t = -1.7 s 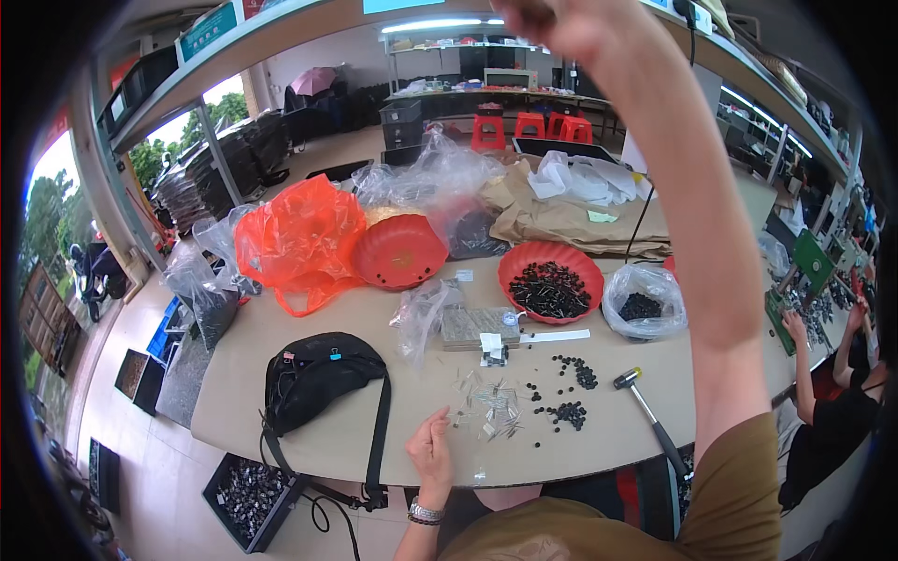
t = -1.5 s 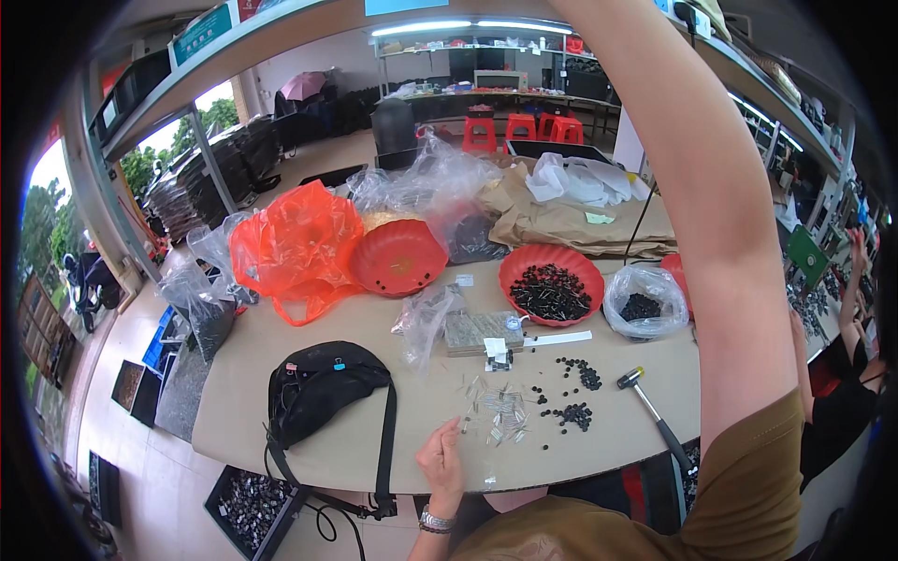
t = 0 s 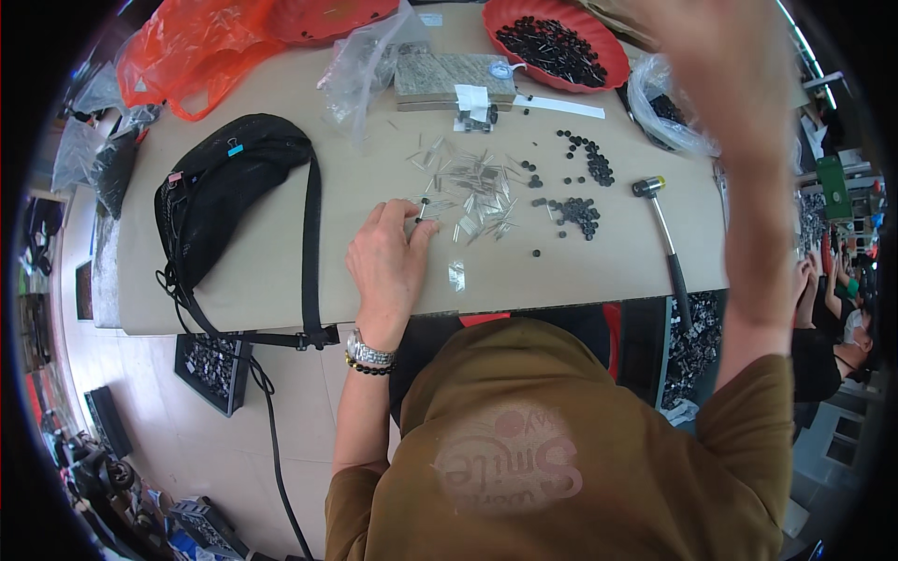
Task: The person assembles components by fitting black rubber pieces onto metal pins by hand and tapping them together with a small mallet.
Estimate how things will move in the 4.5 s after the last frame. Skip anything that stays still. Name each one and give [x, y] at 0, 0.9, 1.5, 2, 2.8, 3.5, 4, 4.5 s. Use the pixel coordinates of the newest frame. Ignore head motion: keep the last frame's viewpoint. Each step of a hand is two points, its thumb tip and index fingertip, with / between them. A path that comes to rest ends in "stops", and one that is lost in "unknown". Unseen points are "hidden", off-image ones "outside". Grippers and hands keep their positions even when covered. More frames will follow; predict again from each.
metal pin with two black rubber ends: [421, 210] hidden hidden hidden hidden [439, 126] hidden hidden
left hand: [416, 225]/[400, 216] [456, 138]/[449, 134] [453, 138]/[446, 135] [449, 139]/[440, 133] [472, 142]/[439, 140] [456, 136]/[431, 144] [440, 140]/[449, 104] [442, 137]/[469, 102]
right hand: [590, 18]/outside [579, 254]/[576, 234] [578, 255]/[573, 236] [578, 260]/[573, 239] [578, 260]/[574, 238] [579, 259]/[574, 240] [527, 192]/[514, 168] [491, 151]/[472, 136]

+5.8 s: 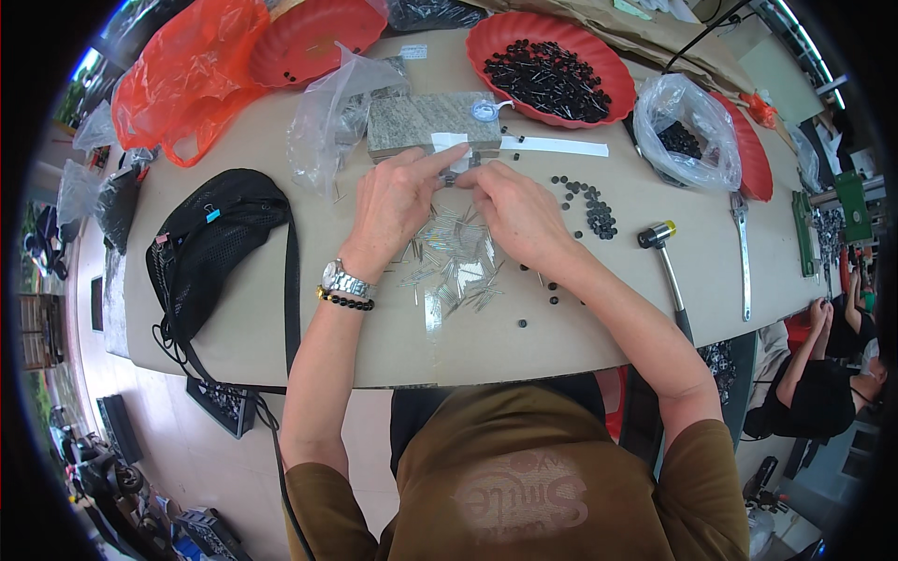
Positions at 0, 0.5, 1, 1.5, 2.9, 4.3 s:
left hand: [431, 183]/[461, 147] [430, 180]/[460, 147] [426, 178]/[461, 142] [384, 180]/[442, 169] [483, 337]/[490, 339] [496, 325]/[504, 316]
right hand: [480, 195]/[470, 185] [480, 194]/[468, 187] [475, 195]/[471, 178] [552, 111]/[552, 92] [526, 317]/[534, 310] [542, 330]/[534, 317]

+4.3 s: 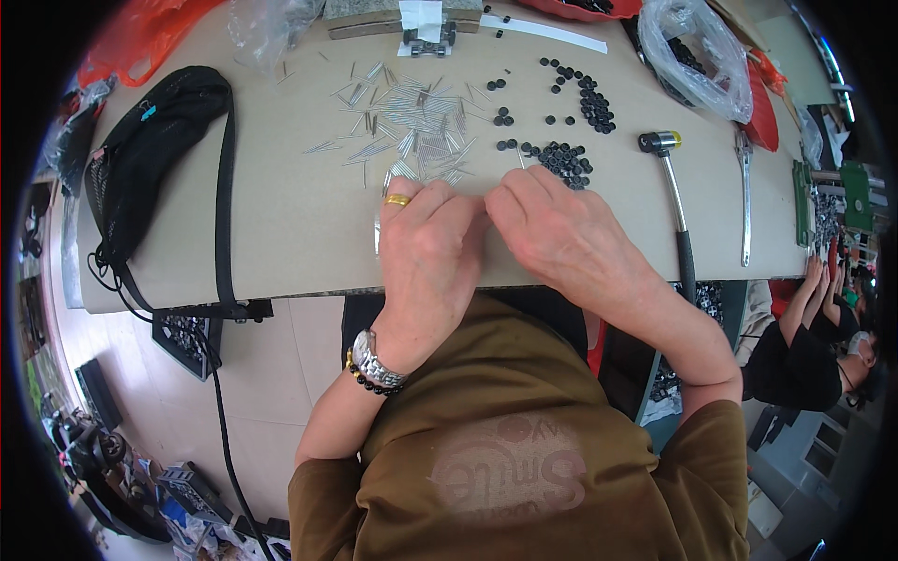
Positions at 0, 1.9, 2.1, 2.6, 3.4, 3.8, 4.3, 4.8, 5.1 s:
small mallet with yellow tip: [679, 213] [679, 213] [679, 213] [679, 213] [679, 213] [672, 207] [585, 242] [579, 244] [584, 237]
black rubber piece: hidden [530, 196] [524, 194] [506, 201] [477, 213] [493, 205] hidden hidden hidden
left hand: [464, 220]/[475, 207] [479, 222]/[480, 216] [480, 219]/[480, 219] [471, 219]/[474, 218] [475, 223]/[470, 221] [485, 214]/[478, 214] [485, 217]/[479, 215] [485, 219]/[480, 220] [485, 210]/[478, 213]
right hand: [522, 228]/[512, 209] [539, 199]/[540, 191] [531, 198]/[536, 190] [500, 213]/[497, 198] [622, 189]/[635, 157] [671, 218]/[680, 176] [608, 272]/[573, 202] [600, 279]/[568, 199] [598, 270]/[567, 194]

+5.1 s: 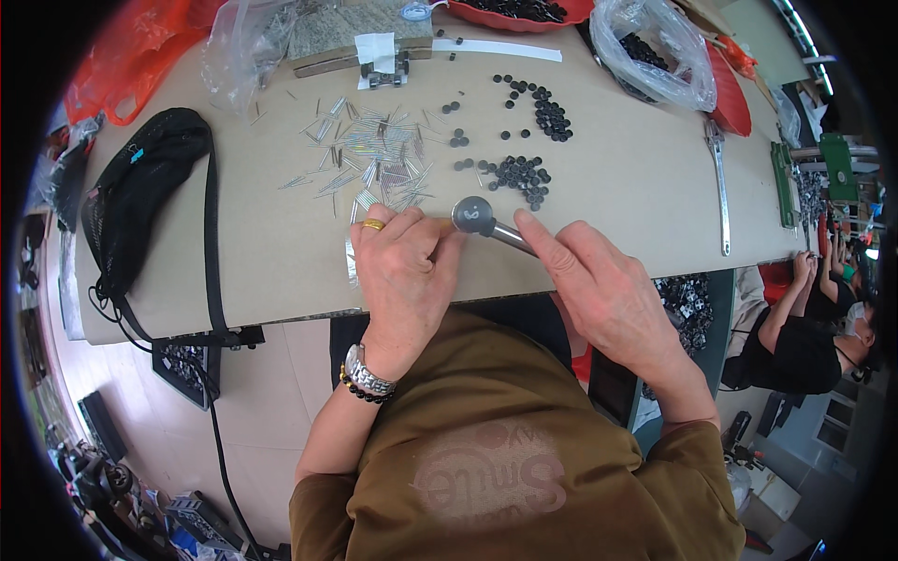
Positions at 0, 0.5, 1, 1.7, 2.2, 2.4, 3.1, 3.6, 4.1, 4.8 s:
small mallet with yellow tip: [539, 252] [639, 215] [633, 211] [643, 224] stops
left hand: [452, 234]/[445, 238] [479, 79]/[464, 74] [428, 146]/[414, 142] [410, 156]/[405, 156] [393, 180]/[403, 173] [388, 195]/[392, 187] [444, 231]/[440, 232] [439, 233]/[434, 236] [450, 231]/[455, 234] [457, 237]/[462, 238]
right hand: [564, 282]/[523, 212] [640, 220]/[640, 177] [632, 218]/[635, 176] [579, 217]/[579, 193] [501, 197]/[504, 195] [476, 242]/[482, 238] [605, 204]/[603, 193] [606, 202]/[604, 191] [546, 213]/[554, 202] [532, 236]/[536, 231]

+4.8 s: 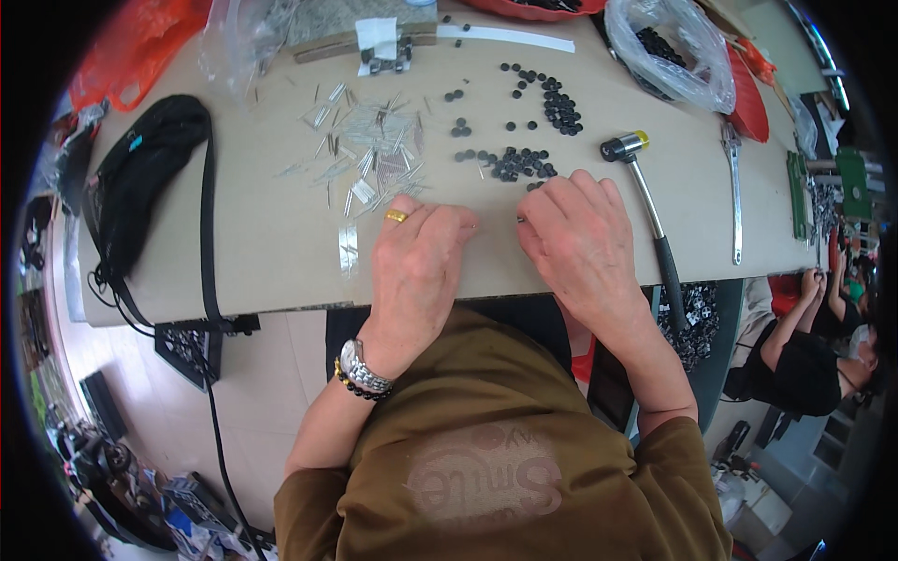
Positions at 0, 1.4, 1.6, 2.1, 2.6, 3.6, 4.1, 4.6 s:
small mallet with yellow tip: [654, 220] [654, 220] [654, 220] [654, 220] [647, 206] [583, 247] [656, 204] [667, 211]
black rubber piece: [522, 219] hidden hidden [477, 217] [468, 221] [470, 219] [460, 204] hidden
left hand: [456, 226]/[461, 227] [452, 234]/[464, 222] [445, 237]/[460, 220] [458, 229]/[462, 224] [455, 226]/[453, 229] [457, 225]/[454, 225] [475, 215]/[471, 211] outside/[509, 19]
right hand: [535, 229]/[540, 224] [485, 235]/[486, 222] [488, 233]/[484, 221] [516, 215]/[513, 179] [638, 212]/[642, 177] [583, 258]/[564, 201] [640, 205]/[647, 172] [635, 212]/[643, 180]

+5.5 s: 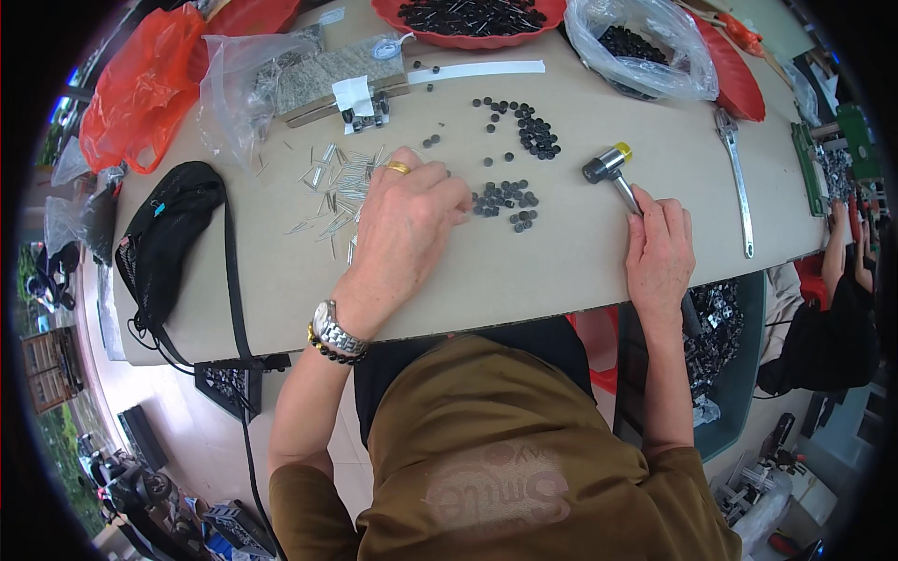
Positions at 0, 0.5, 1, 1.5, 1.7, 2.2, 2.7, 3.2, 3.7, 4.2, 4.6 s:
black rubber piece: hidden hidden [439, 201] [439, 201] [439, 201] hidden hidden hidden hidden hidden [443, 278]
black rubber piece: hidden hidden hidden hidden hidden hidden hidden hidden hidden [468, 222] [475, 242]
left hand: [454, 213]/[456, 203] [434, 220]/[440, 212] [409, 177]/[415, 168] [437, 189]/[435, 183] [436, 189]/[435, 184] [440, 189]/[441, 187] [432, 260]/[436, 250] [440, 259]/[440, 254] [448, 261]/[444, 257] [439, 255]/[438, 248] [439, 272]/[437, 264]
right hand: [635, 218]/[637, 188] [634, 218]/[636, 188] [634, 218]/[635, 188] [634, 219]/[636, 189] [633, 219]/[637, 189] [632, 219]/[636, 189] [571, 221]/[564, 191] [456, 209]/[460, 204] [458, 258]/[455, 249] [474, 232]/[472, 219] [480, 246]/[483, 233]

